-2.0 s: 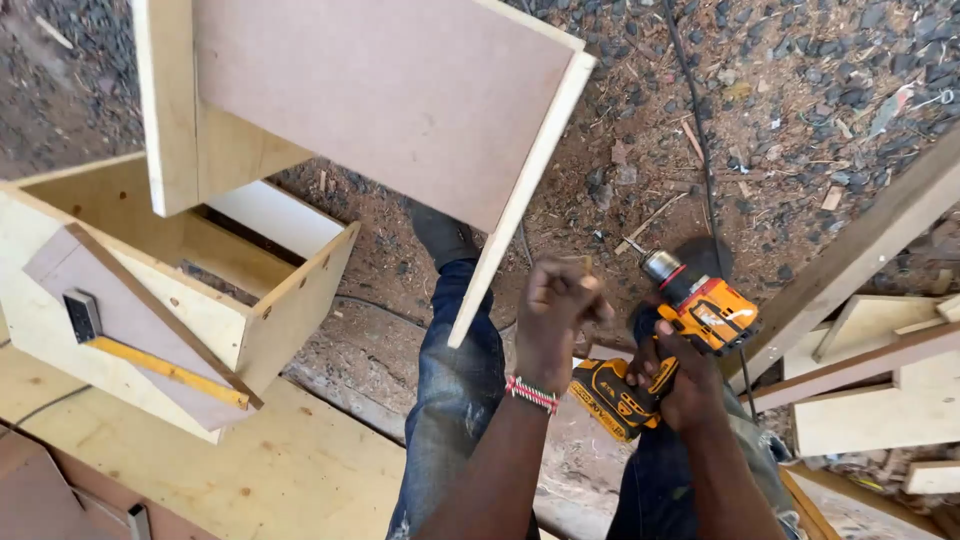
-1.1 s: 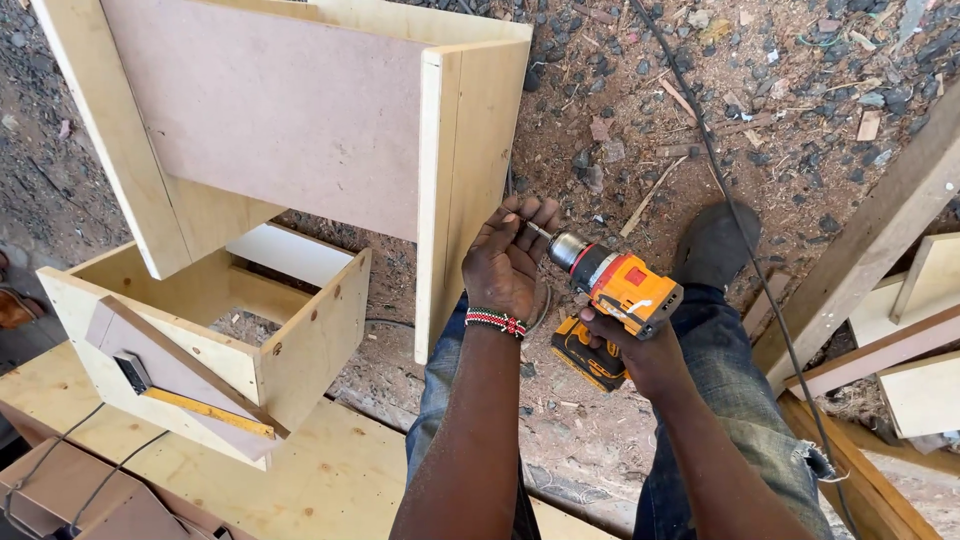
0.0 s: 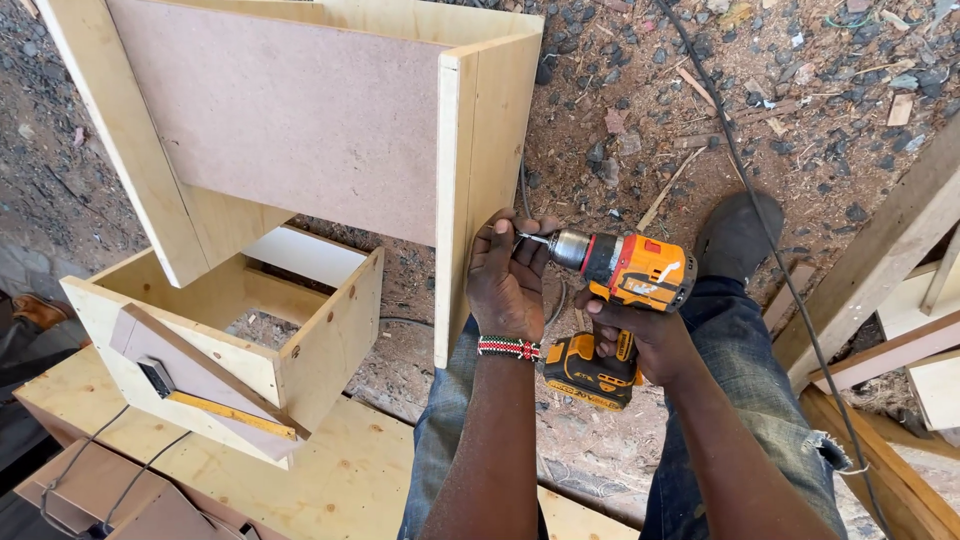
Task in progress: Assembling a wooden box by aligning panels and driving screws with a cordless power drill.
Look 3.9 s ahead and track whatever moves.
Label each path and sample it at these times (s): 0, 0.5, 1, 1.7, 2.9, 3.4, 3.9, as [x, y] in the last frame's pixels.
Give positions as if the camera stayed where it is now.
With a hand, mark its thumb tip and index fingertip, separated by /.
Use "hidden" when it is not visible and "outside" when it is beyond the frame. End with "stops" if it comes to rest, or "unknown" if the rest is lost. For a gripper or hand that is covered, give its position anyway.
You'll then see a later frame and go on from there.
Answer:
brass screw: [510, 231] [494, 231] [492, 228] [484, 226] [481, 228] [480, 225] [482, 221]
left hand: [503, 223]/[508, 214] [488, 225]/[491, 203] [488, 223]/[491, 202] [495, 226]/[491, 204] [494, 222]/[490, 198] [494, 221]/[527, 203] [497, 214]/[532, 199]
right hand: [589, 308]/[578, 296] [579, 307]/[579, 313] [578, 309]/[573, 304] [578, 312]/[580, 322] [575, 310]/[563, 313] [569, 302]/[566, 317] [568, 293]/[568, 314]

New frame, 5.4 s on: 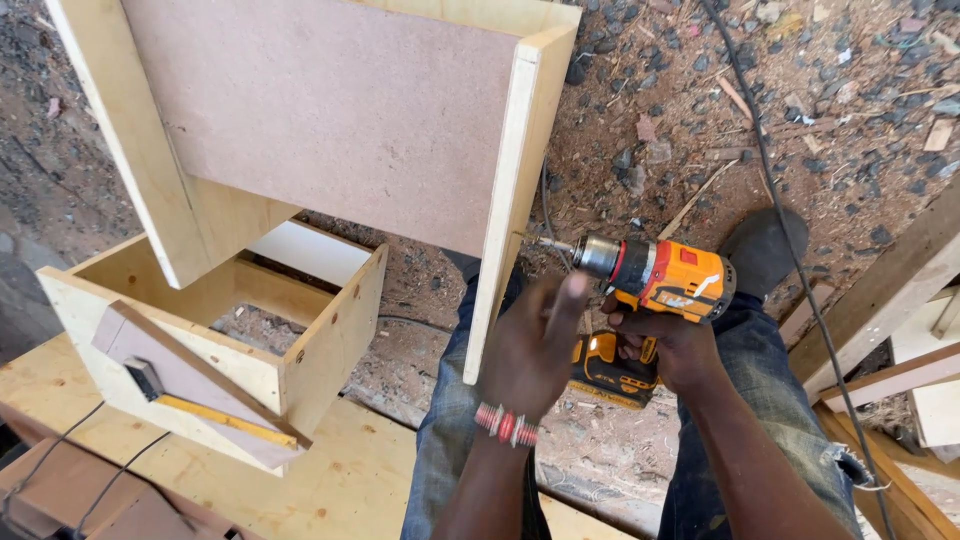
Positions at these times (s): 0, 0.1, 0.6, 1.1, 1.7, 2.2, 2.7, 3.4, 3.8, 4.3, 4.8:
orange cordless drill: [665, 287] [668, 284] [685, 312] [706, 301] [708, 302] [704, 301] [724, 300] [708, 287] [700, 285] [686, 269] [657, 267]
plywood box with pinkish MDF panel: [327, 108] [327, 108] [355, 147] [356, 133] [356, 137] [363, 136] [358, 129] [341, 133] [343, 130] [335, 121] [315, 118]
left hand: [582, 273]/[577, 285] [473, 322]/[506, 342] [408, 224]/[459, 216] [463, 231]/[494, 246] [460, 237]/[494, 248] [464, 236]/[496, 250] [453, 236]/[488, 255] [451, 237]/[477, 237] [445, 235]/[474, 233] [436, 221]/[462, 223] [431, 211]/[466, 218]
right hand: [613, 298]/[631, 328] [618, 320]/[613, 303] [642, 337]/[614, 291] [661, 325]/[649, 333] [663, 327]/[650, 335] [655, 325]/[649, 336] [664, 327]/[660, 338] [653, 318]/[678, 345] [645, 320]/[668, 342] [629, 302]/[653, 330] [597, 295]/[625, 321]

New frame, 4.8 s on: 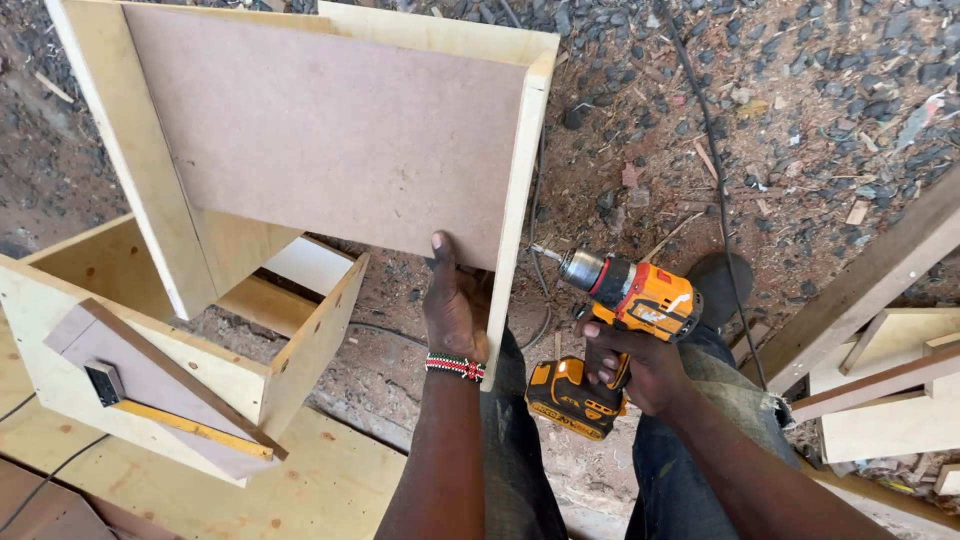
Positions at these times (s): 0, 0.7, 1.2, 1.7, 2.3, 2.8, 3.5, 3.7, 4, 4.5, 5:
orange cordless drill: [639, 307] [660, 317] [676, 308] [689, 302] [694, 308] [692, 309] [672, 274] stops
brass screw: hidden hidden hidden [563, 221] [569, 228] [562, 232] [525, 227] stops
left hand: [440, 238]/[466, 243] [475, 309]/[457, 300] [665, 449]/[680, 395] [573, 227]/[572, 222] [578, 229]/[574, 224] [571, 229]/[565, 231] [542, 236]/[543, 210] [541, 237]/[541, 212] [538, 236]/[533, 209] [535, 237]/[534, 217] [536, 236]/[535, 218]
right hand: [585, 327]/[608, 353] [621, 340]/[590, 337] [635, 323]/[612, 325] [639, 320]/[616, 306] [639, 328]/[629, 336] [640, 321]/[629, 297] [630, 308]/[612, 298] [630, 306]/[610, 294] [627, 307]/[606, 307] [623, 303]/[619, 325] [621, 306]/[619, 328]

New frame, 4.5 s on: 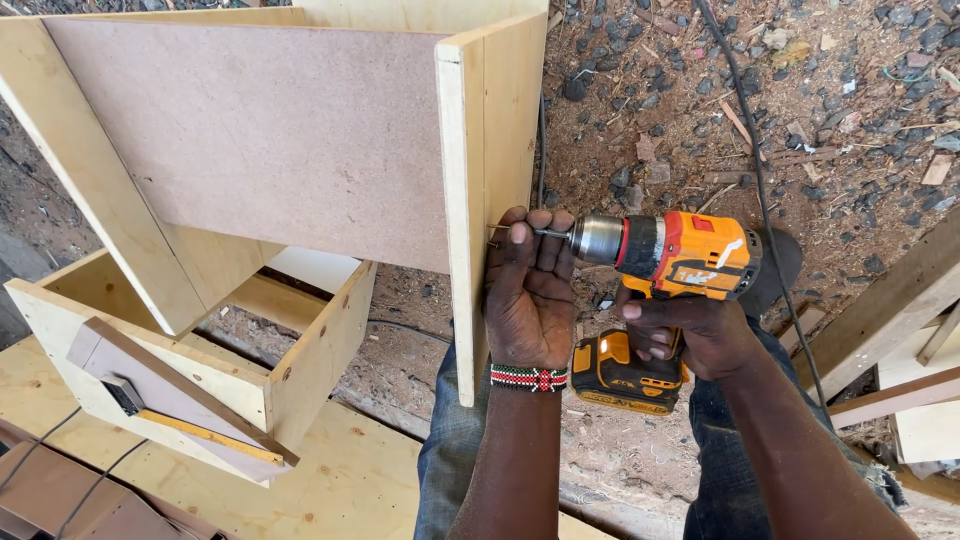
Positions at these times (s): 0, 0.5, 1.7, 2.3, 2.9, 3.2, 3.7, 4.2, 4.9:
orange cordless drill: [684, 266] [681, 268] [681, 266] [676, 260] [670, 251] [665, 242] [659, 242] [647, 246] [626, 229]
brass screw: [501, 226] [500, 227] [502, 230] [507, 220] [504, 221] [500, 216] [499, 214] [498, 218] [482, 209]
left hand: [520, 235]/[519, 212] [520, 235]/[520, 213] [516, 232]/[518, 211] [365, 262]/[409, 276] [412, 185]/[423, 248] [412, 195]/[418, 251] [411, 193]/[423, 246] [410, 197]/[424, 250] [403, 192]/[422, 237]
right hand: [628, 303]/[623, 329] [626, 307]/[625, 332] [619, 303]/[620, 324] [624, 312]/[603, 292] [618, 295]/[635, 320] [610, 290]/[641, 320] [603, 293]/[639, 318] [594, 297]/[623, 321] [579, 268]/[611, 301]

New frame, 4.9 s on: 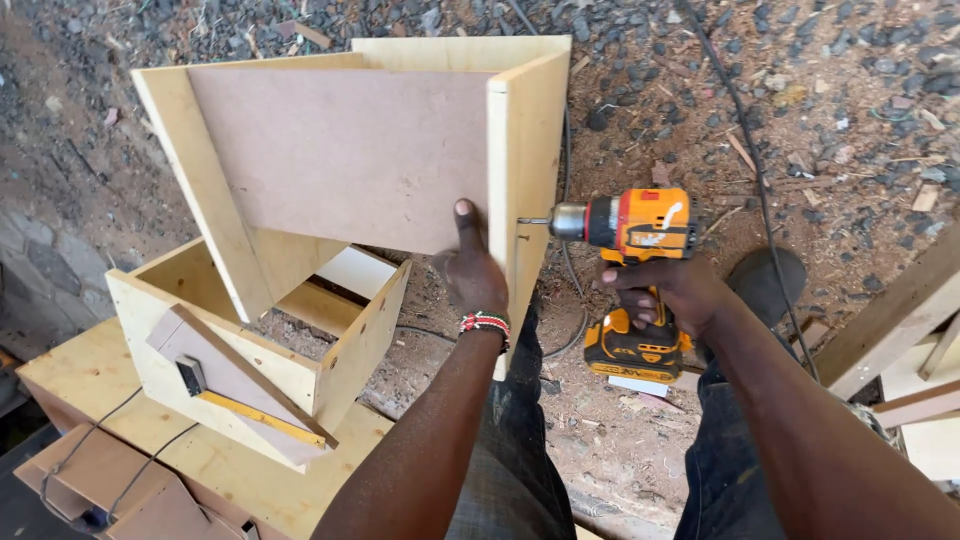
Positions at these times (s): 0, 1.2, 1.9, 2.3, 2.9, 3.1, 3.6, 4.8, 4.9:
orange cordless drill: [639, 239] [658, 272] [645, 272] [639, 273] [642, 278] [646, 273] [652, 264] [760, 335] [747, 344]
left hand: [459, 205]/[467, 244] [458, 197]/[455, 244] [464, 208]/[449, 247] [458, 196]/[453, 243] [459, 194]/[453, 246] [453, 196]/[450, 244] [435, 208]/[432, 249] [552, 298]/[599, 275] [511, 331]/[545, 305]
right hand: [599, 270]/[626, 297] [623, 298]/[604, 309] [609, 296]/[597, 314] [602, 297]/[603, 320] [601, 305]/[601, 329] [600, 303]/[602, 321] [606, 301]/[609, 319] [724, 354]/[681, 338] [714, 364]/[676, 340]

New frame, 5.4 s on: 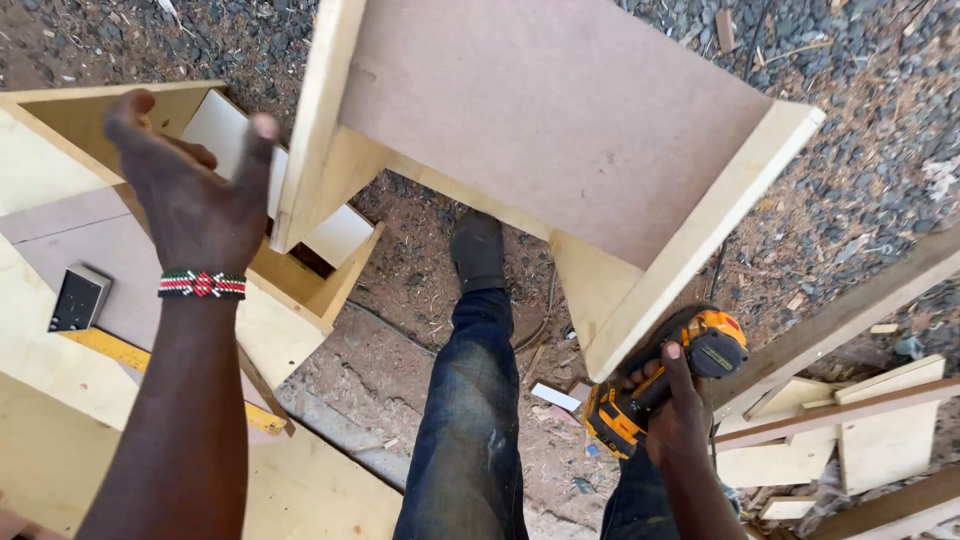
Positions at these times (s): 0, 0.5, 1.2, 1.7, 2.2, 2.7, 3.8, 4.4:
orange cordless drill: [682, 363] [674, 325] [955, 59] [834, 290] [760, 431] [734, 392] [748, 390] [760, 397]
plywood box with pinkish MDF panel: [547, 120] [540, 106] [610, 42] [649, 194] [822, 205] [680, 171] [719, 176] [766, 193]
left hand: [261, 119]/[170, 103] [338, 166]/[302, 146] [453, 232]/[427, 243] [823, 294]/[789, 305] [901, 314]/[897, 292] [734, 206]/[733, 202] [781, 236]/[776, 226] [856, 235]/[840, 220]
right hand: [670, 346]/[668, 345] [624, 311]/[657, 293] [865, 124]/[922, 87] unknown

